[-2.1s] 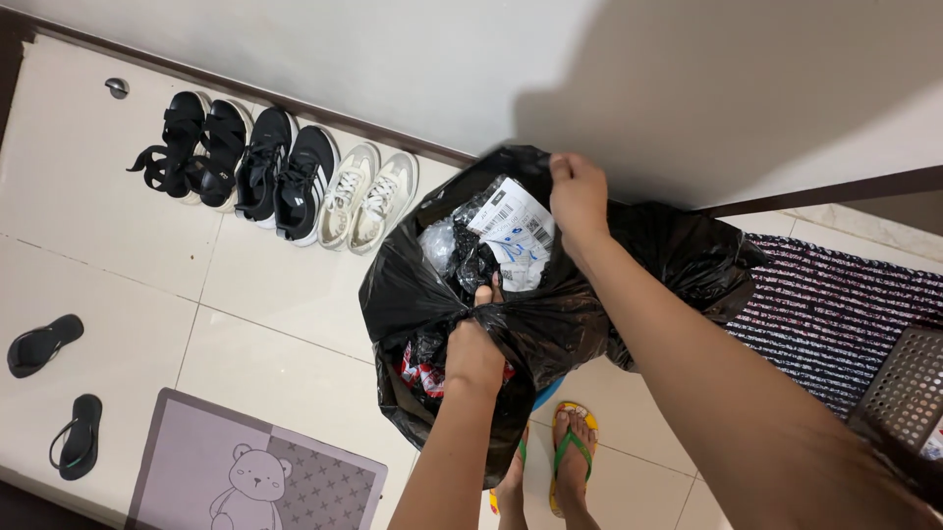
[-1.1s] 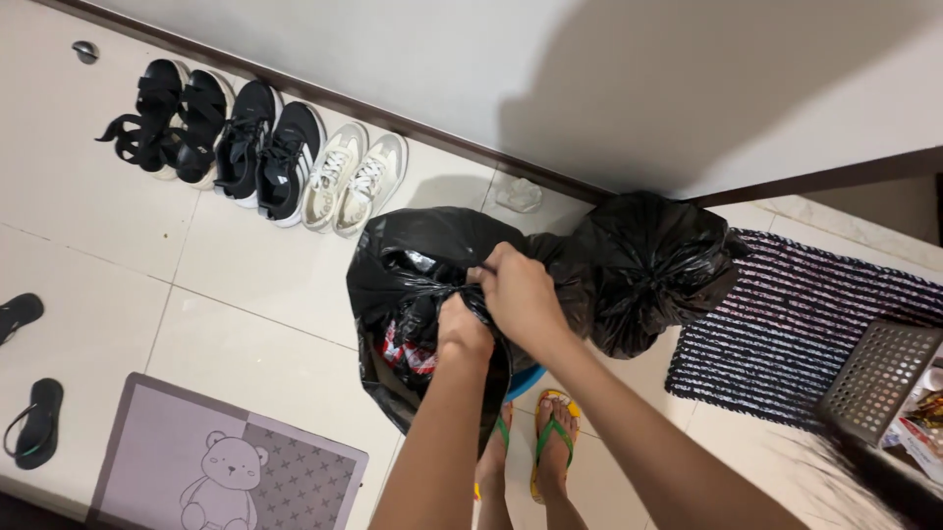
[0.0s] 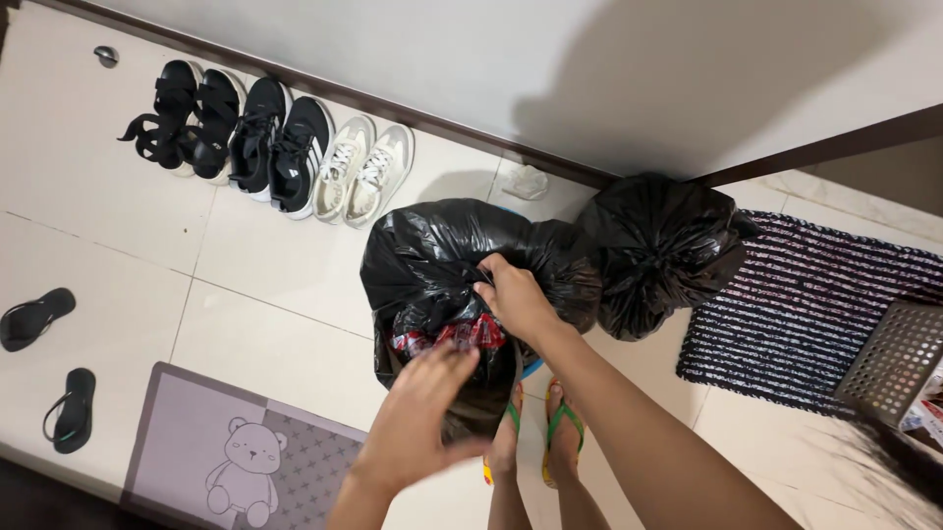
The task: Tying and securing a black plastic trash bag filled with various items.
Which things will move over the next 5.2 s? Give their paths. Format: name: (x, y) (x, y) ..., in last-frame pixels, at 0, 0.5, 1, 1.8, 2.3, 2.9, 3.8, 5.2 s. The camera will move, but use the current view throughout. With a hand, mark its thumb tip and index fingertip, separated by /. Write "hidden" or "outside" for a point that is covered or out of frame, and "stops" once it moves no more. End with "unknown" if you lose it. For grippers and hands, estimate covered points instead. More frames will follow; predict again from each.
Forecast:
filled black plastic trash bag: (464, 297) (461, 298) (466, 282) (470, 267) (471, 246) (465, 257) (450, 436) (714, 437)
left hand: (489, 445)/(474, 352) (455, 369)/(463, 360) (474, 286)/(486, 299) (486, 301)/(486, 259) (512, 287)/(505, 242) (467, 263)/(460, 219) (508, 365)/(501, 336) (690, 267)/(773, 235)
right hand: (479, 285)/(487, 270) (476, 289)/(486, 273) (480, 303)/(487, 296) (508, 278)/(502, 260) (495, 260)/(498, 247) (480, 248)/(480, 234) (545, 417)/(531, 382) outside/(861, 268)

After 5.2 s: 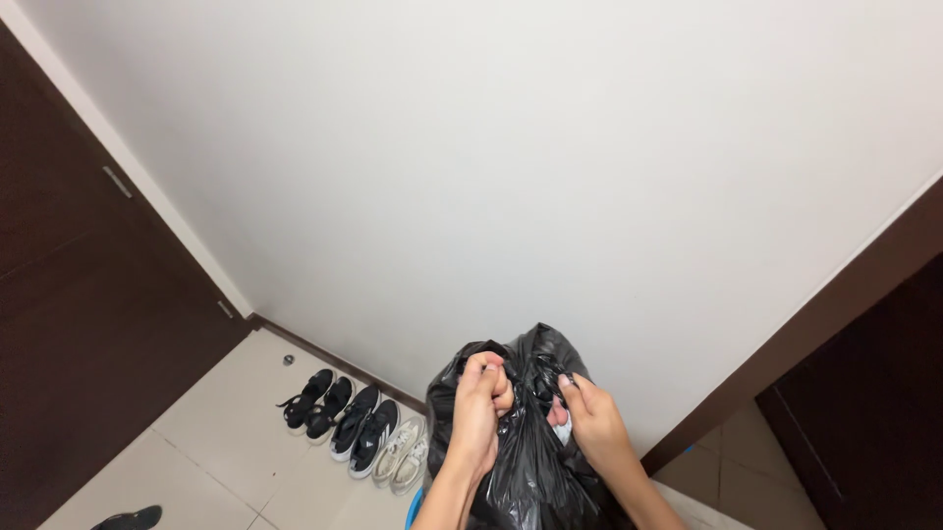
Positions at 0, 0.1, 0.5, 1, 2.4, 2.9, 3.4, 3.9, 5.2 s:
filled black plastic trash bag: (519, 434) (514, 432) (436, 421) (490, 408) (536, 432) (539, 419) (494, 417) (494, 418) (529, 441)
left hand: (494, 365)/(504, 363) (511, 360)/(512, 353) (553, 343)/(545, 339) (525, 312)/(526, 309) (538, 324)/(538, 318) (532, 314)/(534, 310) (548, 309)/(555, 302) (539, 321)/(549, 307) (524, 382)/(516, 372)
right hand: (563, 379)/(556, 402) (556, 371)/(551, 392) (578, 378)/(572, 398) (588, 341)/(569, 358) (564, 359)/(547, 362) (555, 375)/(535, 351) (541, 363)/(527, 368) (533, 359)/(522, 375) (543, 358)/(549, 389)

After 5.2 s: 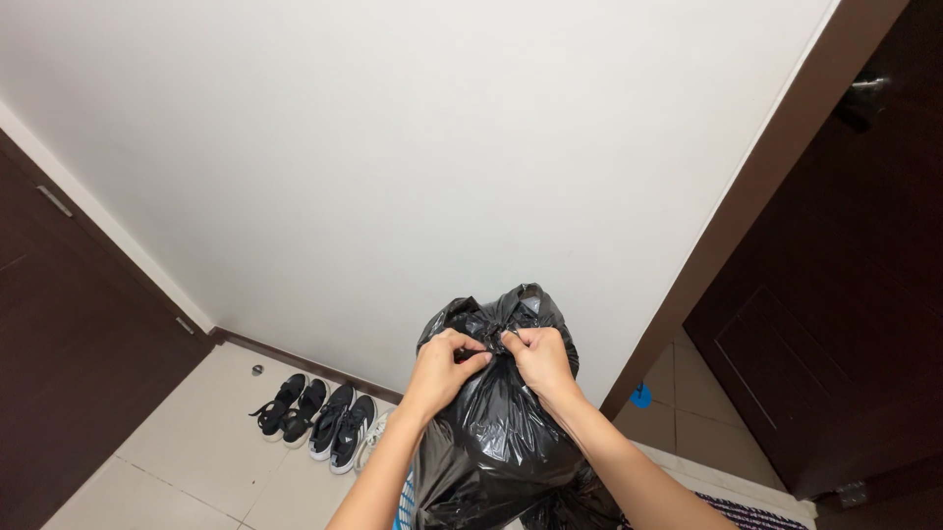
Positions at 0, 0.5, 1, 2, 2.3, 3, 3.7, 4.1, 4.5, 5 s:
filled black plastic trash bag: (498, 409) (502, 404) (504, 398) (493, 390) (492, 388) (509, 399) (516, 394) stops
left hand: (487, 357)/(479, 349) (484, 357)/(486, 353) (474, 340)/(470, 342) (495, 332)/(492, 333) (497, 334)/(491, 333) (498, 335)/(495, 335) (505, 332)/(500, 330) (511, 324)/(512, 316) (513, 338)/(522, 324) (514, 337)/(523, 324)
right hand: (503, 333)/(511, 360) (504, 331)/(519, 360) (519, 314)/(510, 332) (502, 322)/(506, 314) (501, 323)/(502, 324) (512, 334)/(523, 344) (522, 337)/(516, 327) (531, 336)/(537, 331) stops

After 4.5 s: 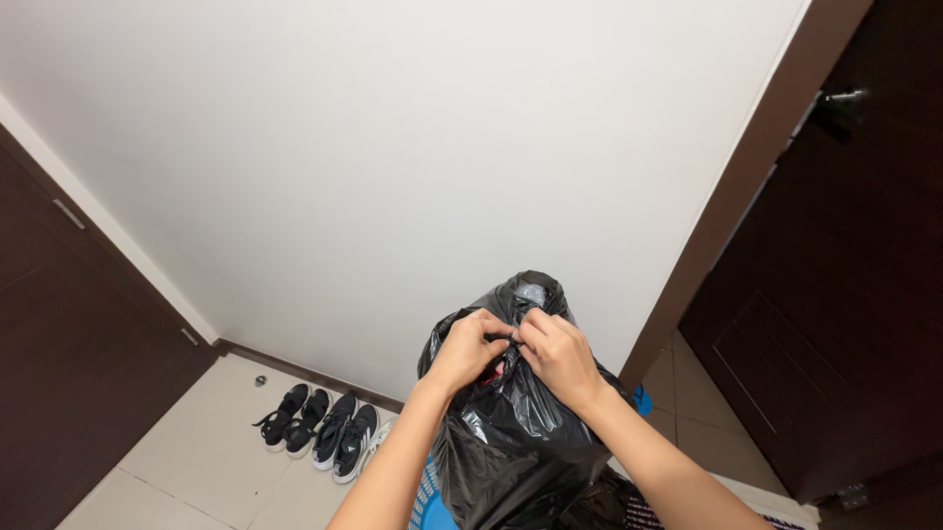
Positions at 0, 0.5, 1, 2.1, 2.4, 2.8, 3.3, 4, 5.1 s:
filled black plastic trash bag: (516, 400) (512, 400) (504, 408) (491, 475) (478, 460) (481, 424) (485, 428) (502, 429) (504, 432)
left hand: (505, 345)/(513, 330) (506, 343)/(514, 330) (493, 337)/(494, 333) (532, 403)/(500, 404) (497, 360)/(487, 382) (463, 344)/(469, 347) (440, 330)/(452, 322) (430, 342)/(448, 354) (500, 392)/(511, 375)
right hand: (521, 344)/(524, 339) (519, 343)/(523, 338) (510, 354)/(521, 355) (507, 351)/(509, 354) (485, 340)/(489, 346) (525, 339)/(527, 331) (550, 445)/(550, 391) (513, 347)/(514, 342) (506, 391)/(498, 403)

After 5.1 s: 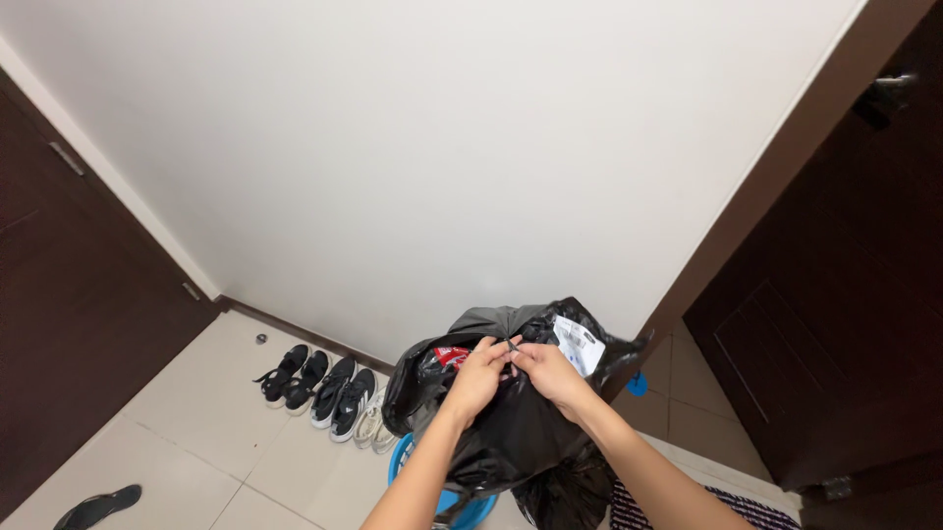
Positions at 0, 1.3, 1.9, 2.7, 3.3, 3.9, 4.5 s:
filled black plastic trash bag: (508, 395) (509, 392) (500, 410) (520, 390) (523, 399) (488, 400) (492, 409)
left hand: (509, 355)/(522, 340) (499, 367)/(497, 378) (514, 368)/(498, 324) (494, 371)/(485, 343) (452, 381)/(456, 368) (497, 362)/(493, 341) (497, 361)/(490, 359)
right hand: (514, 355)/(505, 365) (516, 367)/(511, 367) (519, 356)/(509, 354) (525, 345)/(514, 344) (524, 333)/(513, 327) (503, 352)/(499, 346) (522, 343)/(521, 332)

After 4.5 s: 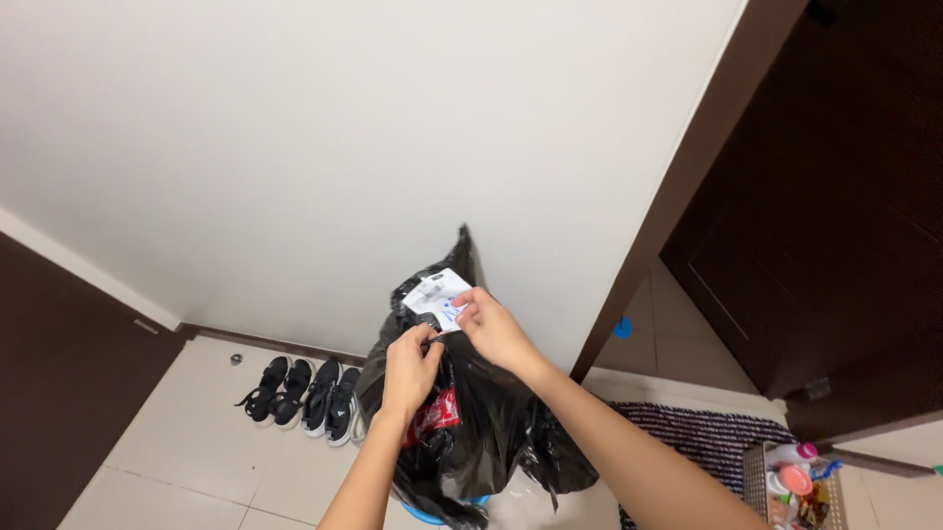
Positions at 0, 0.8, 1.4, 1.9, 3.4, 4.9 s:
filled black plastic trash bag: (446, 390) (447, 379) (419, 412) (384, 459) (419, 386) (449, 386)
left hand: (439, 342)/(432, 342) (428, 354)/(429, 348) (375, 371)/(365, 363) (332, 431)/(344, 405) (396, 413)/(388, 409) (452, 349)/(450, 338)
right hand: (461, 317)/(458, 305) (456, 300)/(492, 240) (384, 350)/(380, 345) (364, 380)/(358, 379) (415, 311)/(412, 306) (512, 325)/(512, 318)

